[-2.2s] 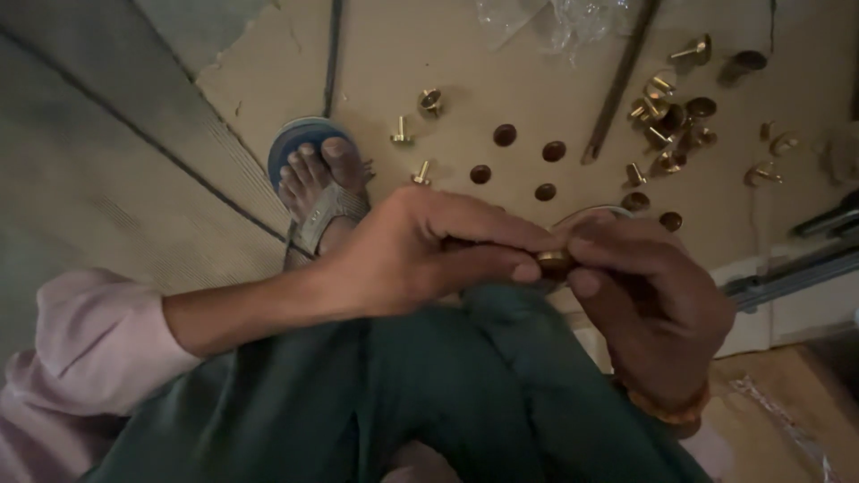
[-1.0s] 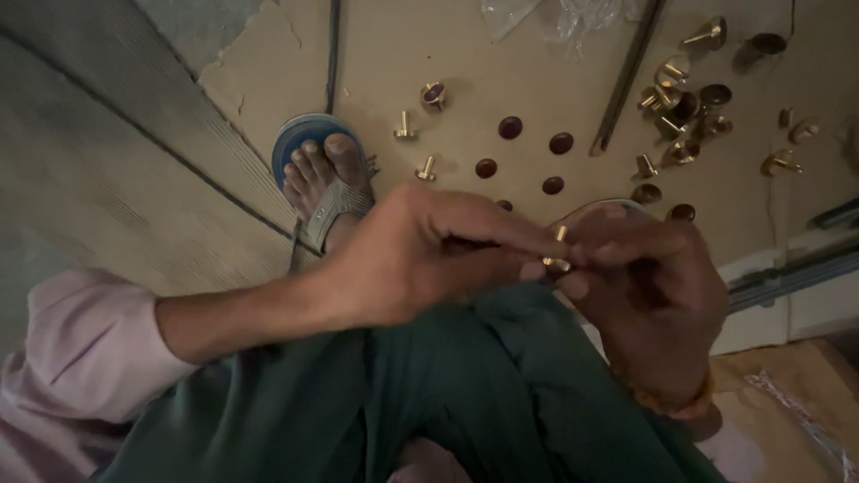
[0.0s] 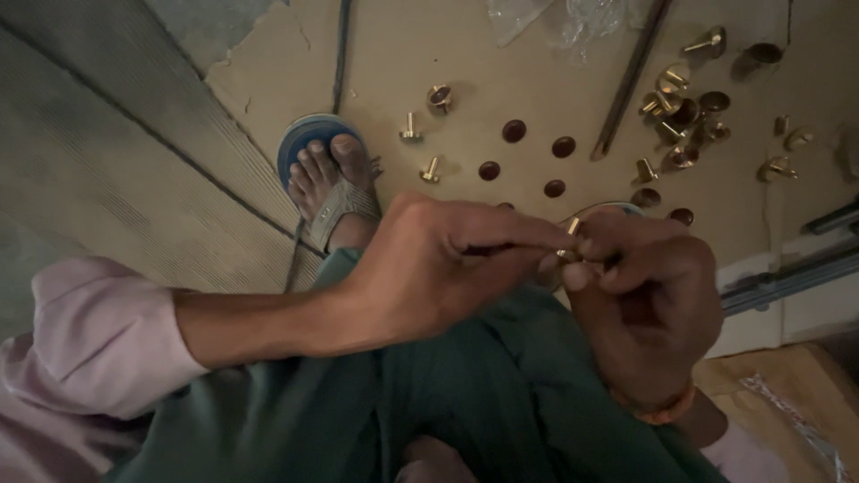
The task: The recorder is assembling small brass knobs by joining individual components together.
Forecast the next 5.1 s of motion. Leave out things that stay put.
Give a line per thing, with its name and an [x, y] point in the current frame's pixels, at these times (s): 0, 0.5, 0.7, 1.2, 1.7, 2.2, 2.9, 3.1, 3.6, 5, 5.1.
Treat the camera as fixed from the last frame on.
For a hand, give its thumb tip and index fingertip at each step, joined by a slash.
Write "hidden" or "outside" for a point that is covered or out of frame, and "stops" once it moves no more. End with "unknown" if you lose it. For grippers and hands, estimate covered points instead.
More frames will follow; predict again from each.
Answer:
brass knob with stem: [569, 248] [551, 233] [557, 232] [497, 224] [492, 212] [469, 175] [474, 168] [472, 169] hidden hidden hidden
brass knob with stem: [670, 133] [670, 133] [670, 133] [670, 133] [670, 133] [670, 133] [670, 133] hidden hidden [561, 216] [560, 215]
left hand: [528, 258]/[563, 235] [522, 233]/[547, 214] [526, 230]/[552, 210] [485, 231]/[483, 217] [482, 220]/[484, 199] [455, 184]/[469, 164] [460, 171]/[473, 155] [461, 172]/[470, 153] [435, 189]/[461, 152] [535, 203]/[563, 190] [535, 204]/[564, 191]
right hand: [573, 266]/[620, 272] [567, 256]/[588, 224] [553, 261]/[579, 214] [492, 243]/[502, 209] [495, 236]/[504, 216] [653, 158]/[657, 164] [555, 143]/[564, 131] [604, 143]/[615, 140] [660, 162]/[668, 150] [592, 242]/[625, 215] [588, 235]/[616, 208]

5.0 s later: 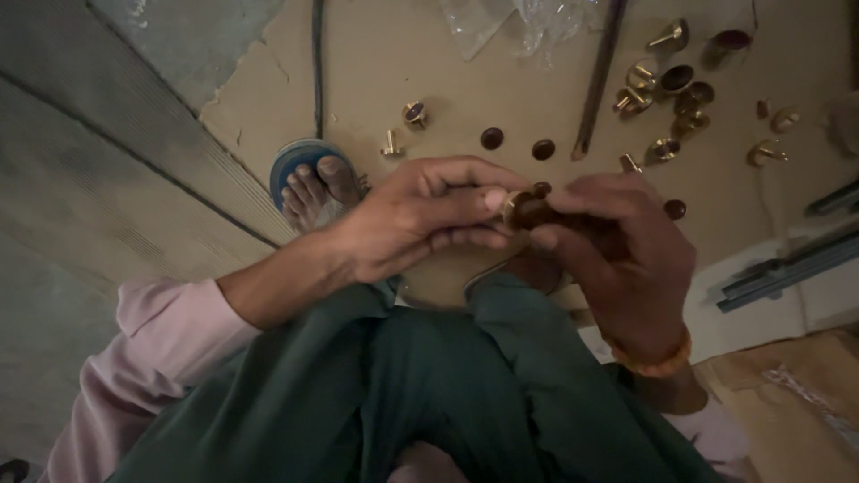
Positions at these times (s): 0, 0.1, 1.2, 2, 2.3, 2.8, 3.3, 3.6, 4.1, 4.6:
brass knob with stem: [515, 209] [516, 209] [542, 238] [524, 251] [529, 247] [540, 245] [540, 225] [534, 228] [434, 144] [459, 173]
dark red round cap: [532, 212] [526, 210] [491, 231] [539, 239] [523, 233] [468, 239] [471, 230] [500, 182] [524, 142] [511, 120]
left hand: [487, 199]/[522, 186] [487, 200]/[522, 186] [501, 244]/[524, 221] [490, 233]/[536, 226] [492, 220]/[536, 234] [497, 227]/[536, 239] [499, 226]/[534, 207] [501, 230]/[524, 202] [411, 152]/[427, 121] [419, 171]/[454, 146]
right hand: [548, 233]/[573, 202] [544, 226]/[564, 196] [536, 247]/[562, 221] [532, 273]/[570, 231] [542, 267]/[576, 224] [542, 258]/[568, 218] [530, 245]/[558, 199] [527, 244]/[547, 202] [541, 147]/[549, 126] [495, 164]/[487, 135]

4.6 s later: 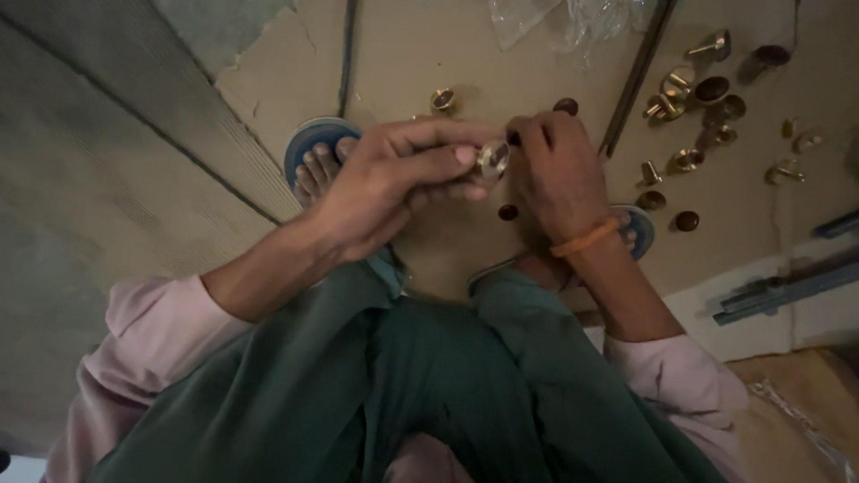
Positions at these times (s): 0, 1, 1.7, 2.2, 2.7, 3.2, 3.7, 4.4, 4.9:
brass knob with stem: [491, 160] [532, 195] [528, 207] [726, 331] [748, 302] [590, 172] [608, 158] [587, 132] [519, 82]
dark red round cap: [515, 137] [543, 201] [544, 215] [559, 207] [581, 197] [611, 183] [629, 183] [602, 147] [545, 77]
left hand: [456, 153]/[490, 131] [499, 207]/[540, 169] [491, 227]/[532, 181] [705, 340]/[732, 330] [700, 289]/[731, 270] [543, 200]/[614, 128] [561, 192]/[626, 131] [548, 123]/[596, 120] [494, 75]/[520, 66]
right hand: [518, 155]/[514, 125] [539, 223]/[573, 186] [555, 234]/[579, 200] unknown

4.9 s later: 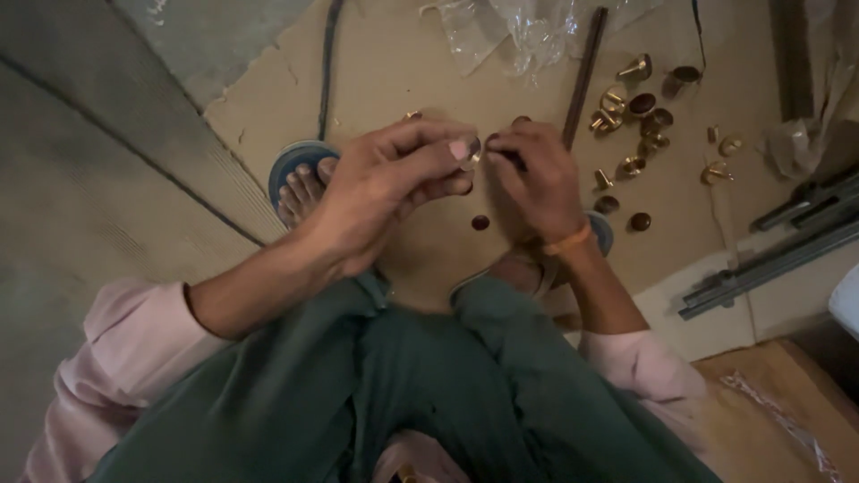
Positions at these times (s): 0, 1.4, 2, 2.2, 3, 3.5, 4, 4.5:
brass knob with stem: [471, 152] [501, 194] [517, 205] [511, 202] [498, 206] [458, 159] [470, 174] [493, 199]
dark red round cap: hidden [511, 197] [526, 211] [518, 207] [505, 206] [516, 150] stops
left hand: [452, 149]/[472, 139] [479, 196]/[510, 172] [485, 220]/[519, 186] [488, 213]/[522, 188] [480, 202]/[503, 199] [443, 159]/[461, 155] [455, 175]/[467, 165] [477, 201]/[491, 190]
right hand: [498, 155]/[503, 139] [516, 220]/[533, 181] [524, 232]/[550, 198] [515, 231]/[545, 195] [503, 230]/[512, 191] [522, 167]/[531, 144] [513, 213]/[517, 194] [505, 221]/[519, 196]

